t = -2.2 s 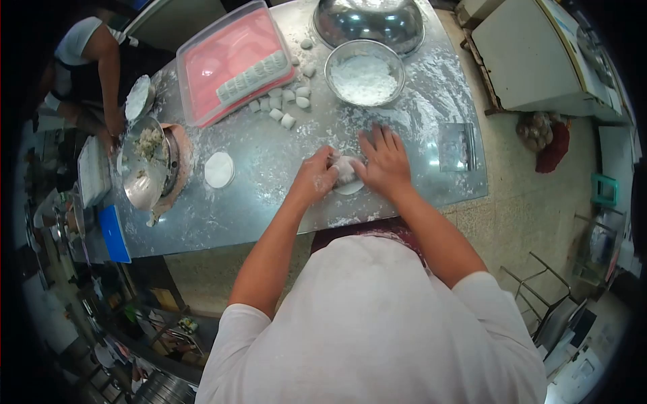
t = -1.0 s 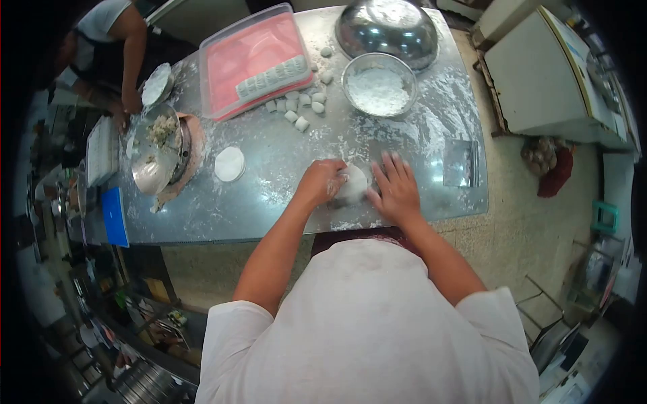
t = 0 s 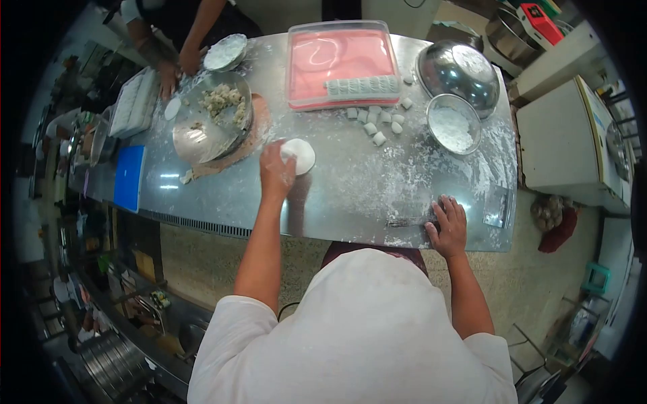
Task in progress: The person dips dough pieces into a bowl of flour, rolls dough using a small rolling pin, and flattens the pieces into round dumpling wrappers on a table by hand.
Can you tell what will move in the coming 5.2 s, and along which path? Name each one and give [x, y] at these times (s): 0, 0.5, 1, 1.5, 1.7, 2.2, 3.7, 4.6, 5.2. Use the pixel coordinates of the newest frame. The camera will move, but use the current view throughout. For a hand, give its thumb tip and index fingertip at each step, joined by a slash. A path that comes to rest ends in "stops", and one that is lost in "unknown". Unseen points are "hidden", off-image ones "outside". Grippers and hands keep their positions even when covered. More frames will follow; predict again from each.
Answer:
small dark rolling pin: [417, 221] [441, 211] [452, 210] [456, 212] [453, 212] [450, 210] [433, 228] [433, 198] [427, 228]
white dough piece: [379, 138] [374, 128] [447, 111] [454, 119] [456, 123] [463, 131] [420, 199] [423, 200] [422, 204]
left hand: [291, 156]/[282, 140] [383, 146]/[382, 130] [450, 117]/[449, 106] [431, 136]/[432, 131] [454, 133]/[456, 126] [464, 137]/[466, 128] [412, 201]/[415, 190] stops
right hand: [430, 223]/[436, 203] [449, 218]/[455, 207] [460, 217]/[465, 206] [463, 218]/[467, 207] [461, 217]/[465, 207] [460, 218]/[466, 207] [443, 235]/[449, 219] [435, 191]/[450, 171] [432, 226]/[446, 203]

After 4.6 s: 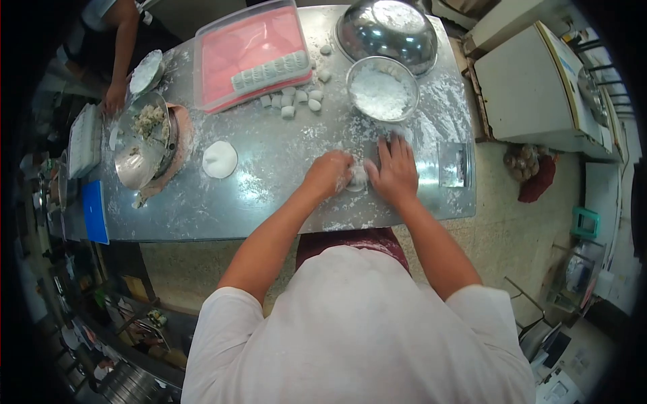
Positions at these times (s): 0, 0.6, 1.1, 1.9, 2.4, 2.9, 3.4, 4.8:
small dark rolling pin: [368, 173] [367, 206] [365, 207] [364, 181] [362, 166] [364, 179] [361, 194] [360, 180]
right hand: [368, 165]/[383, 139] [373, 203]/[385, 175] [371, 203]/[383, 175] [366, 179]/[379, 152] [363, 160]/[378, 133] [363, 176]/[376, 148] [364, 186]/[375, 159] [361, 175]/[371, 148]

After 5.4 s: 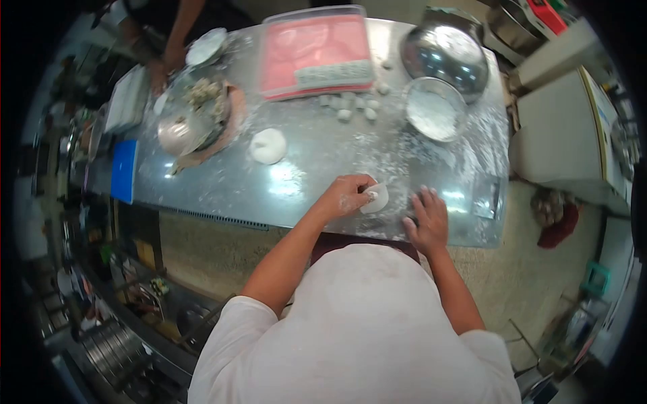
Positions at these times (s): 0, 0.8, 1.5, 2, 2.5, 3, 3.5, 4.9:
small dark rolling pin: [394, 215] [395, 214] [416, 201] [417, 205] [414, 202] [410, 203] [408, 206] [406, 198]
white dough piece: [374, 197] [269, 145] stops
white dough piece: [344, 115] [344, 115] [418, 100] [428, 110] [437, 121] [392, 179] hidden [396, 192]
left hand: [369, 197]/[371, 189] [329, 134]/[325, 117] [414, 107]/[416, 101] [435, 120]/[442, 111] [435, 131]/[439, 118] [390, 182]/[397, 171] [412, 164]/[411, 142] [383, 196]/[386, 189]
right hand: [406, 218]/[416, 195] [402, 217]/[408, 199] [427, 208]/[432, 195] [427, 210]/[431, 197] [426, 209]/[430, 196] [424, 213]/[431, 199] [423, 214]/[430, 201] [409, 190]/[424, 167]

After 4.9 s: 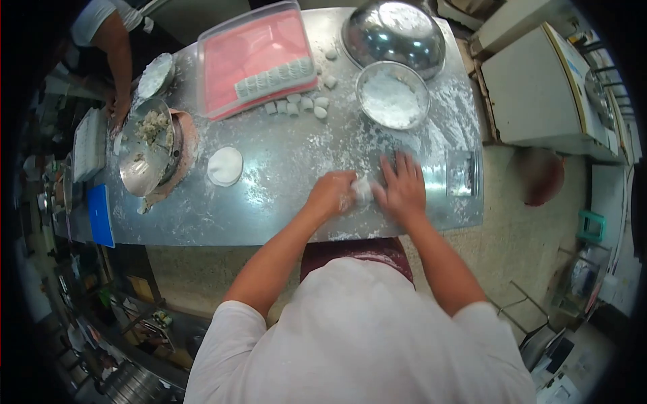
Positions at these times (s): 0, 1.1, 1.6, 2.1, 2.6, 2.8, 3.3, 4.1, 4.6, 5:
small dark rolling pin: [373, 193] [371, 169] [369, 172] [366, 182] [364, 182] [364, 216] [365, 218] [361, 211] stops
white dough piece: [362, 189] [359, 182] [358, 185] [356, 181] [354, 186] [354, 195] [353, 194] [350, 191] [345, 192] [265, 179]
left hand: [349, 195]/[351, 188] [353, 172]/[355, 165] [352, 173]/[351, 161] [351, 176]/[350, 164] [348, 175]/[349, 162] [342, 188]/[342, 179] [339, 190]/[342, 184] [339, 181]/[341, 168] [337, 191]/[337, 179] [235, 179]/[246, 168]
right hand: [374, 185]/[386, 157] [370, 159]/[385, 133] [371, 164]/[385, 138] [367, 173]/[380, 147] [366, 175]/[377, 148] [373, 209]/[381, 183] [371, 212]/[379, 184] [369, 201]/[377, 174] [368, 205]/[374, 178] [378, 208]/[383, 186]

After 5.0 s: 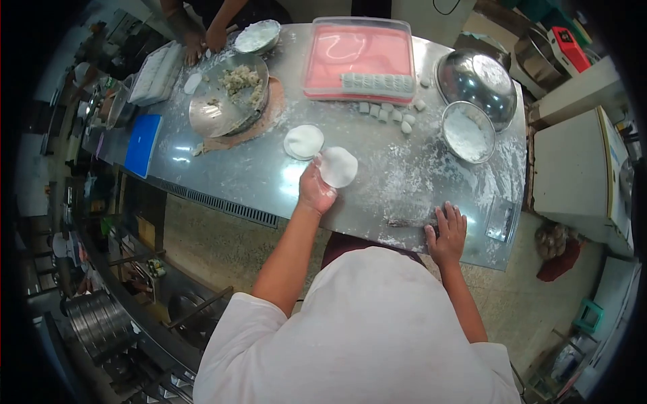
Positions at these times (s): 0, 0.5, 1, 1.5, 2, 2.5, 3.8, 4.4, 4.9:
white dough piece: [338, 167] [303, 142] stops
white dough piece: [364, 107] [364, 107] [367, 113] [448, 123] hidden hidden hidden [418, 211] [418, 214]
left hand: [317, 155]/[329, 150] [356, 128]/[356, 109] [367, 123]/[368, 110] [445, 127]/[449, 114] [459, 149]/[462, 144] [461, 146]/[465, 139] [436, 181]/[439, 158] [414, 208]/[419, 198] [411, 205]/[413, 199]
right hand: [428, 226]/[438, 209] [427, 226]/[439, 208] [430, 227]/[440, 210] [438, 230]/[442, 214] [438, 230]/[441, 215] [439, 231]/[444, 215] [440, 236]/[445, 223] [430, 232]/[448, 211] [427, 231]/[446, 210]

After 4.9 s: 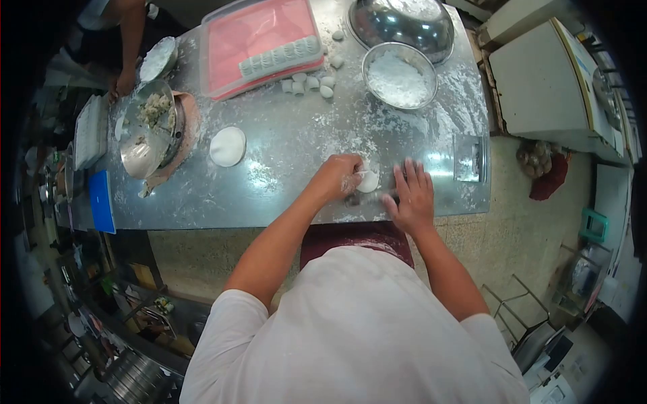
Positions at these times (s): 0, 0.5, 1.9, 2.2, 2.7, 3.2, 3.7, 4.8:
small dark rolling pin: [375, 201] [381, 193] [371, 206] [373, 172] [374, 183] [370, 198] [373, 207] [367, 194]
white dough piece: [367, 181] [371, 178] [366, 178] [365, 168] [366, 172] [363, 175] [360, 179] [312, 182]
left hand: [357, 174]/[358, 165] [358, 176]/[357, 169] [353, 177]/[349, 171] [357, 160]/[357, 151] [358, 162]/[356, 149] [355, 163]/[355, 153] [350, 169]/[349, 160] [310, 179]/[314, 171]
right hand: [384, 196]/[398, 166] [382, 185]/[397, 156] [378, 203]/[390, 174] [374, 167]/[387, 139] [374, 175]/[387, 147] [377, 186]/[391, 158] [380, 200]/[390, 172] [384, 192]/[391, 168]

